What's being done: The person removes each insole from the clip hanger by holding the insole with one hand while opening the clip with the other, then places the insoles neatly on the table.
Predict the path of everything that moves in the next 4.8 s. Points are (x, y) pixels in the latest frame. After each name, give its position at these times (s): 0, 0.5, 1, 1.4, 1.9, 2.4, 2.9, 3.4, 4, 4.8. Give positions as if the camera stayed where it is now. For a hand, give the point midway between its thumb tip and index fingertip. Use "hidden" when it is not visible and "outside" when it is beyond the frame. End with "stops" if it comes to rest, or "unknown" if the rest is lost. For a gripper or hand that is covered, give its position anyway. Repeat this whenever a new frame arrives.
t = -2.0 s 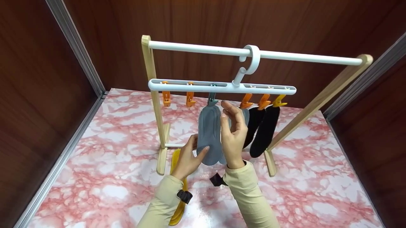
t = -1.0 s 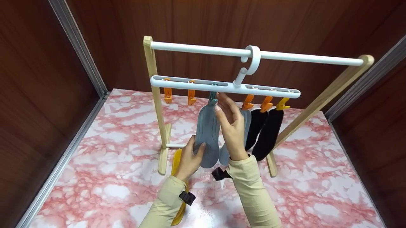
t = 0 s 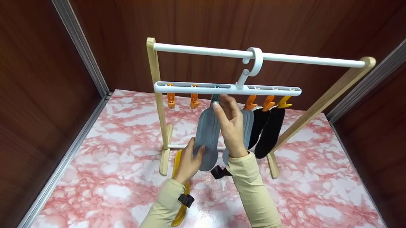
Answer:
gray insole: (207, 139) (207, 140) (206, 144) (206, 145) (206, 149) (206, 154) (206, 161) (207, 168) (210, 177) (215, 184)
teal clip: (215, 99) (216, 100) (215, 101) (214, 102) (215, 101) (221, 107) stops
left hand: (206, 141) (206, 143) (205, 146) (205, 146) (205, 150) (206, 152) (206, 160) (206, 162) (210, 171) (215, 178)

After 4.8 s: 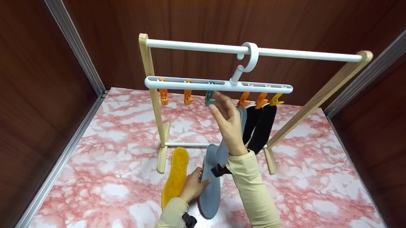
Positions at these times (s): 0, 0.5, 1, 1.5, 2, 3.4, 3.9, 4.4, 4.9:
gray insole: (211, 181) (210, 185) (209, 185) (209, 186) (213, 191) stops
gray insole: (223, 149) (223, 149) (223, 149) (223, 149) (223, 149) (223, 149) (223, 149) (239, 138) (241, 136)
left hand: (212, 174) (211, 177) (208, 176) (205, 175) (206, 175) (224, 152) (226, 149) (230, 145) (233, 140)
right hand: (215, 97) (216, 99) (216, 100) (217, 101) (219, 102) (241, 109) (249, 111) (253, 112) (255, 113)

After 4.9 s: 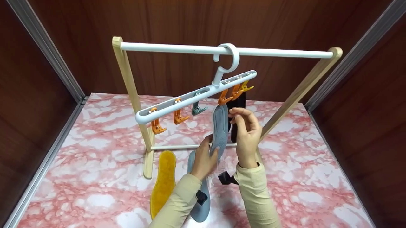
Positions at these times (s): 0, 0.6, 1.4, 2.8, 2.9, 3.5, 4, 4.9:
gray insole: (220, 132) (219, 131) (221, 134) (223, 142) (223, 142) (220, 144) (216, 149) (206, 163)
left hand: (219, 139) (215, 141) (218, 142) (222, 144) (222, 144) (220, 146) (217, 150) (207, 158)
right hand: (238, 110) (239, 108) (239, 103) (235, 99) stops

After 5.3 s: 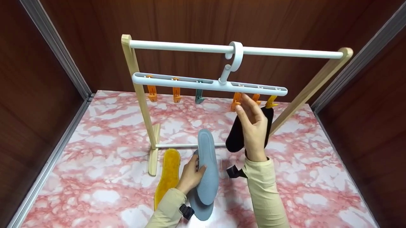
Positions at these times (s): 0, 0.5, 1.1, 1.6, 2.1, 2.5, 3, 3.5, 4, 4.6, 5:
gray insole: (207, 167) (207, 175) (211, 184) stops
black insole: (236, 136) (236, 136) (236, 136) (236, 136) (236, 136) (236, 136) (236, 136) (236, 136) (236, 136) (242, 128) (242, 130)
left hand: (208, 160) (207, 167) (204, 175) (202, 176) (200, 173) (200, 171) (212, 163) (219, 150) (222, 143) (234, 133) (236, 134)
right hand: (243, 99) (244, 100) (242, 101) (242, 101) (243, 102) (243, 102) (246, 103) (257, 105) (266, 108) stops

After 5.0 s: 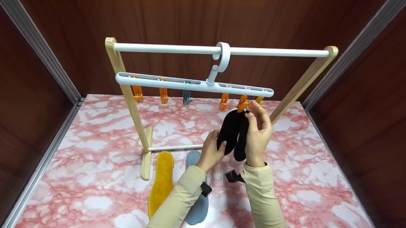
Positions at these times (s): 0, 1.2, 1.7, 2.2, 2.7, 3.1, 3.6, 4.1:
black insole: (230, 132) (231, 144) (233, 145) (233, 145) (232, 147) (232, 154) (229, 159) (227, 172)
left hand: (228, 134) (230, 140) (232, 138) (232, 138) (230, 138) (231, 148) (229, 151) (228, 162)

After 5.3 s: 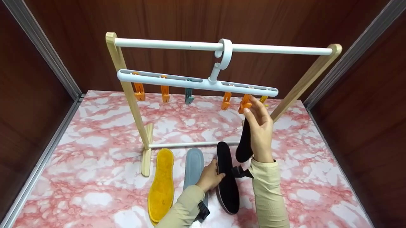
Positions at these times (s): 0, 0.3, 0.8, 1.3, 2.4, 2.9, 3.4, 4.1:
left hand: (226, 168) (225, 168) (223, 168) (222, 167) (225, 162) (234, 153) (245, 146) (246, 149)
right hand: (251, 102) (250, 102) (252, 102) (252, 102) (253, 103) (253, 104) (252, 104) (256, 108)

